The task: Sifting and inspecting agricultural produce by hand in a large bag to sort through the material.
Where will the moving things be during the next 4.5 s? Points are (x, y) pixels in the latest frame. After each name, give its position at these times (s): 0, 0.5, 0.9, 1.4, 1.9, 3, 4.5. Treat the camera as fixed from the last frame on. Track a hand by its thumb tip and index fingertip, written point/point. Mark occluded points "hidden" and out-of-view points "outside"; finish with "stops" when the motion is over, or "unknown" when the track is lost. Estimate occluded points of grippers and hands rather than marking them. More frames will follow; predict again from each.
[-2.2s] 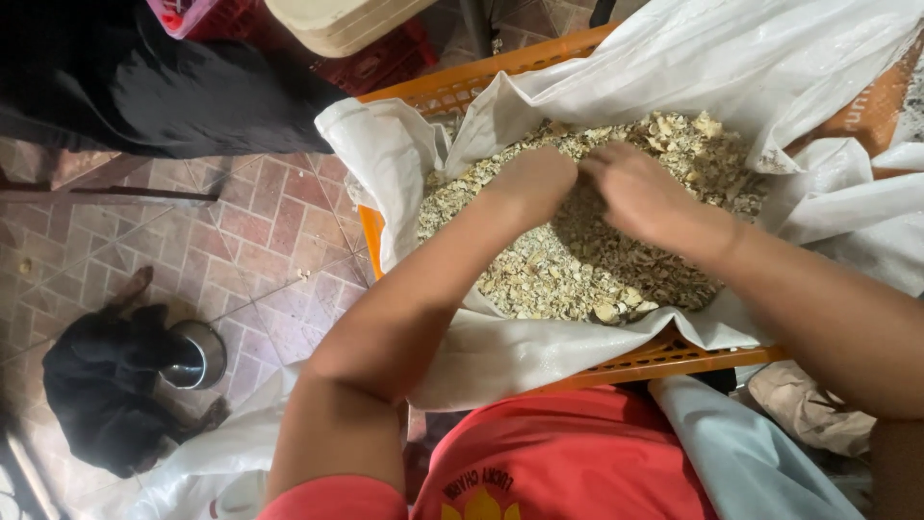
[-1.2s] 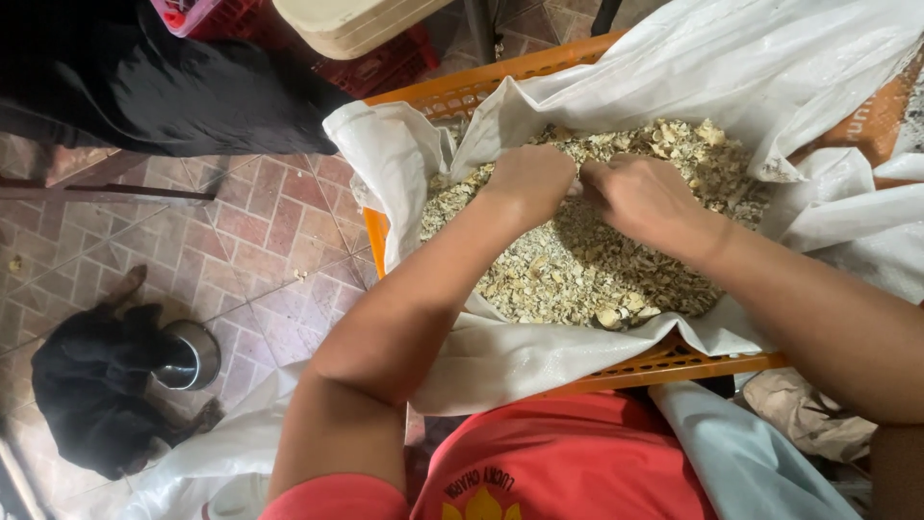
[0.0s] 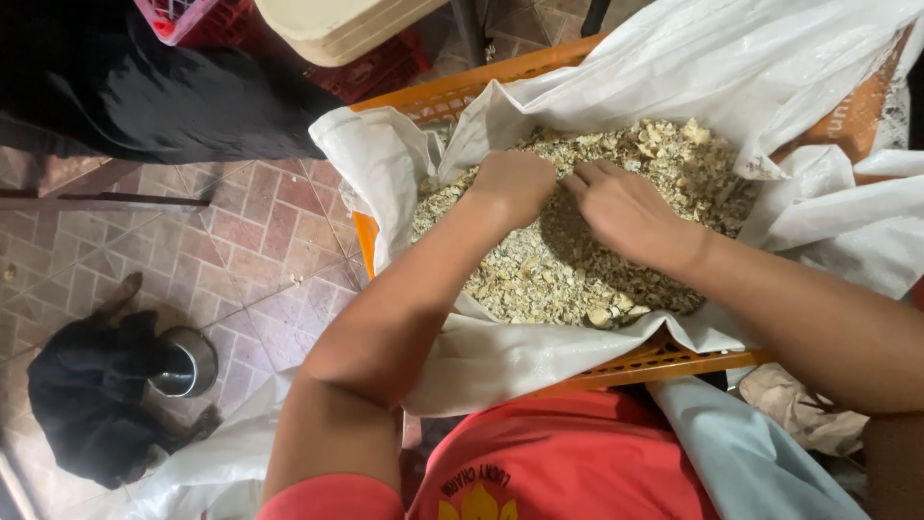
left hand: (525, 199)/(527, 201) (554, 226)/(557, 228) (560, 243)/(555, 249) (554, 210)/(551, 208) (545, 204)/(543, 201) (544, 208)/(549, 206) (533, 230)/(534, 228)
right hand: (584, 199)/(579, 195) (590, 195)/(591, 190) (592, 195)/(591, 187) (592, 177)/(589, 174) (586, 197)/(588, 196) (589, 199)/(592, 196) (574, 240)/(581, 236)

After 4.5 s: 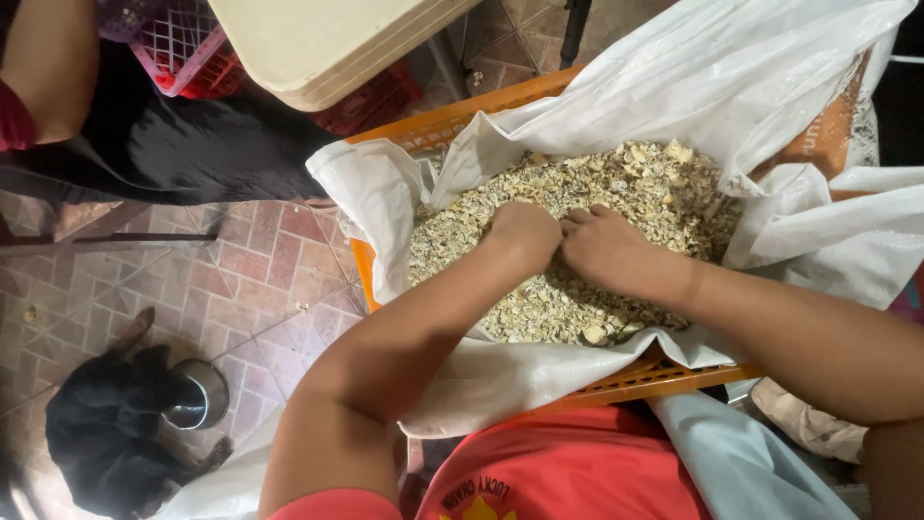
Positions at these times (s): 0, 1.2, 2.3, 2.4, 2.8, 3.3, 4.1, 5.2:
left hand: (528, 249)/(529, 247) (538, 242)/(538, 236) (535, 272)/(525, 269) (535, 272)/(528, 269) (529, 269)/(527, 268) (538, 244)/(537, 246) (540, 250)/(541, 241) (534, 235)/(536, 241)
right hand: (568, 259)/(575, 254) (564, 249)/(569, 240) (589, 264)/(586, 254) (588, 267)/(588, 257) (593, 260)/(604, 265) (604, 240)/(583, 224) (601, 243)/(585, 232) (588, 238)/(586, 235)

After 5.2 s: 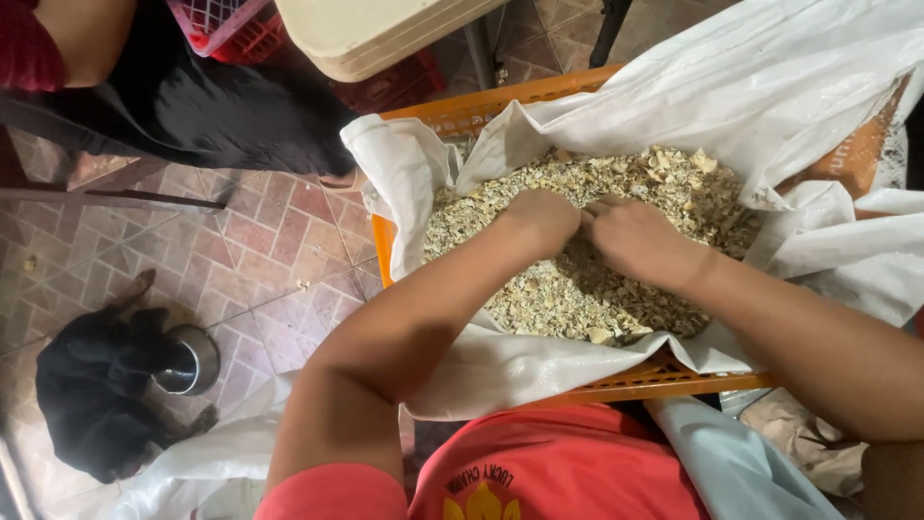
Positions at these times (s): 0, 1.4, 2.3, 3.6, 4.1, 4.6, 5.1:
left hand: (548, 232)/(549, 237) (549, 245)/(542, 249) (556, 235)/(552, 228) (538, 221)/(541, 222) (533, 229)/(534, 227) (545, 222)/(544, 219) (541, 233)/(541, 233)
right hand: (602, 239)/(600, 236) (599, 248)/(597, 249) (593, 240)/(606, 252) (584, 234)/(571, 222) (588, 238)/(577, 229) (600, 214)/(598, 215) (605, 234)/(591, 225)

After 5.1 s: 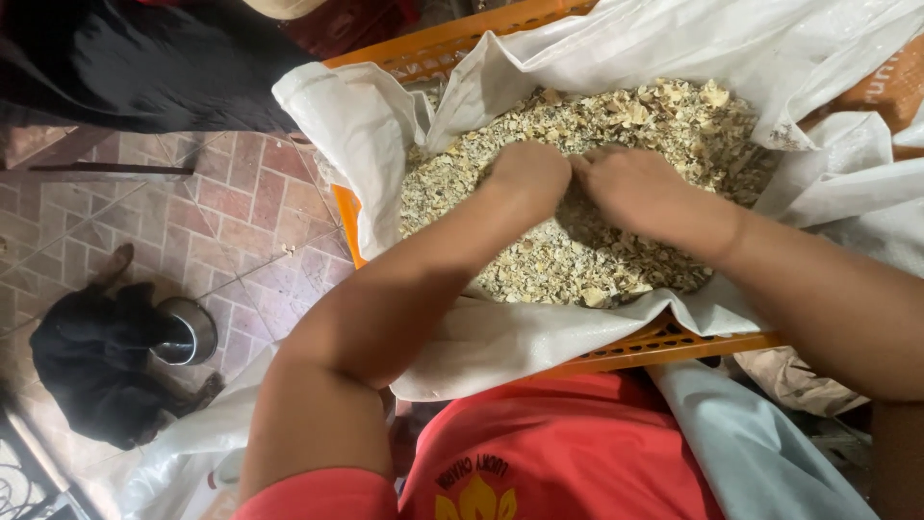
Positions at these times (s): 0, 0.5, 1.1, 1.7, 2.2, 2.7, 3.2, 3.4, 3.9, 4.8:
left hand: (531, 188)/(532, 187) (545, 164)/(542, 164) (536, 185)/(536, 182) (547, 180)/(533, 177) (542, 223)/(538, 212) (543, 167)/(549, 160) (542, 153)/(543, 153) (538, 156)/(545, 160) (547, 230)/(550, 203) (546, 172)/(549, 169)
right hand: (603, 188)/(587, 177) (604, 158)/(586, 142) (598, 187)/(584, 175) (593, 180)/(582, 173) (598, 220)/(589, 204) (625, 182)/(604, 152) (629, 162)/(599, 126) (625, 158)/(600, 133) (599, 211)/(605, 206) (622, 175)/(603, 148)

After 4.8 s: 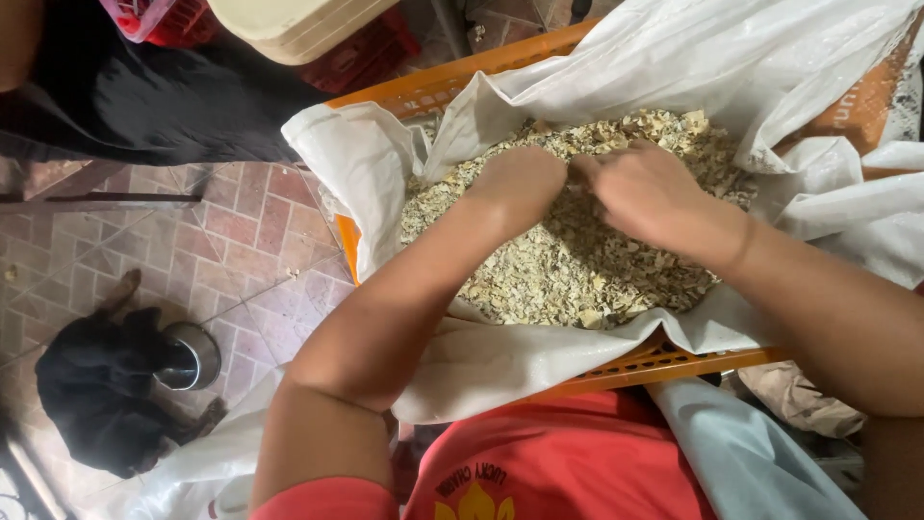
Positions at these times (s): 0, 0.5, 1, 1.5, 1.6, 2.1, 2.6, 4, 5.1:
left hand: (540, 197)/(542, 194) (549, 203)/(534, 195) (557, 211)/(545, 196) (560, 210)/(547, 196) (560, 210)/(548, 195) (561, 211)/(546, 196) (518, 183)/(541, 144) (494, 177)/(521, 172) (523, 197)/(523, 185)
right hand: (612, 198)/(592, 173) (576, 212)/(578, 202) (595, 208)/(582, 213) (595, 209)/(587, 219) (596, 208)/(586, 218) (589, 205)/(583, 214) (628, 155)/(623, 130) (641, 151)/(617, 136) (589, 194)/(574, 184)

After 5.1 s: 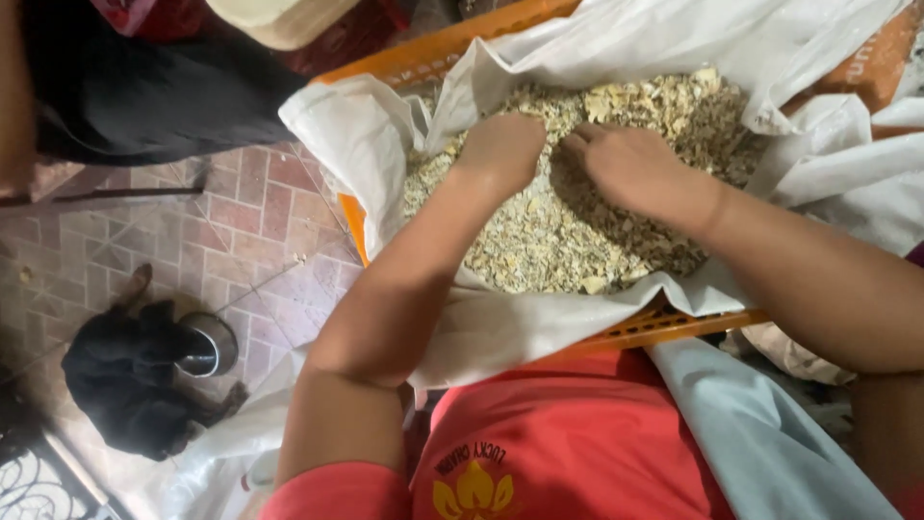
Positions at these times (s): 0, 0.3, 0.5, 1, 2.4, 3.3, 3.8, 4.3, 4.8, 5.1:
left hand: (526, 166)/(526, 154) (515, 147)/(525, 160) (512, 146)/(525, 159) (519, 167)/(523, 175) (506, 137)/(520, 150) (525, 149)/(520, 160) (507, 151)/(521, 157) (514, 148)/(514, 171) (535, 167)/(524, 159) (536, 166)/(523, 157)
right hand: (593, 160)/(577, 150) (605, 155)/(569, 147) (615, 148)/(577, 147) (571, 165)/(559, 159) (539, 250)/(501, 221) (538, 232)/(541, 231) (577, 170)/(620, 199) (542, 261)/(581, 273) (580, 198)/(610, 213) (594, 171)/(614, 177)

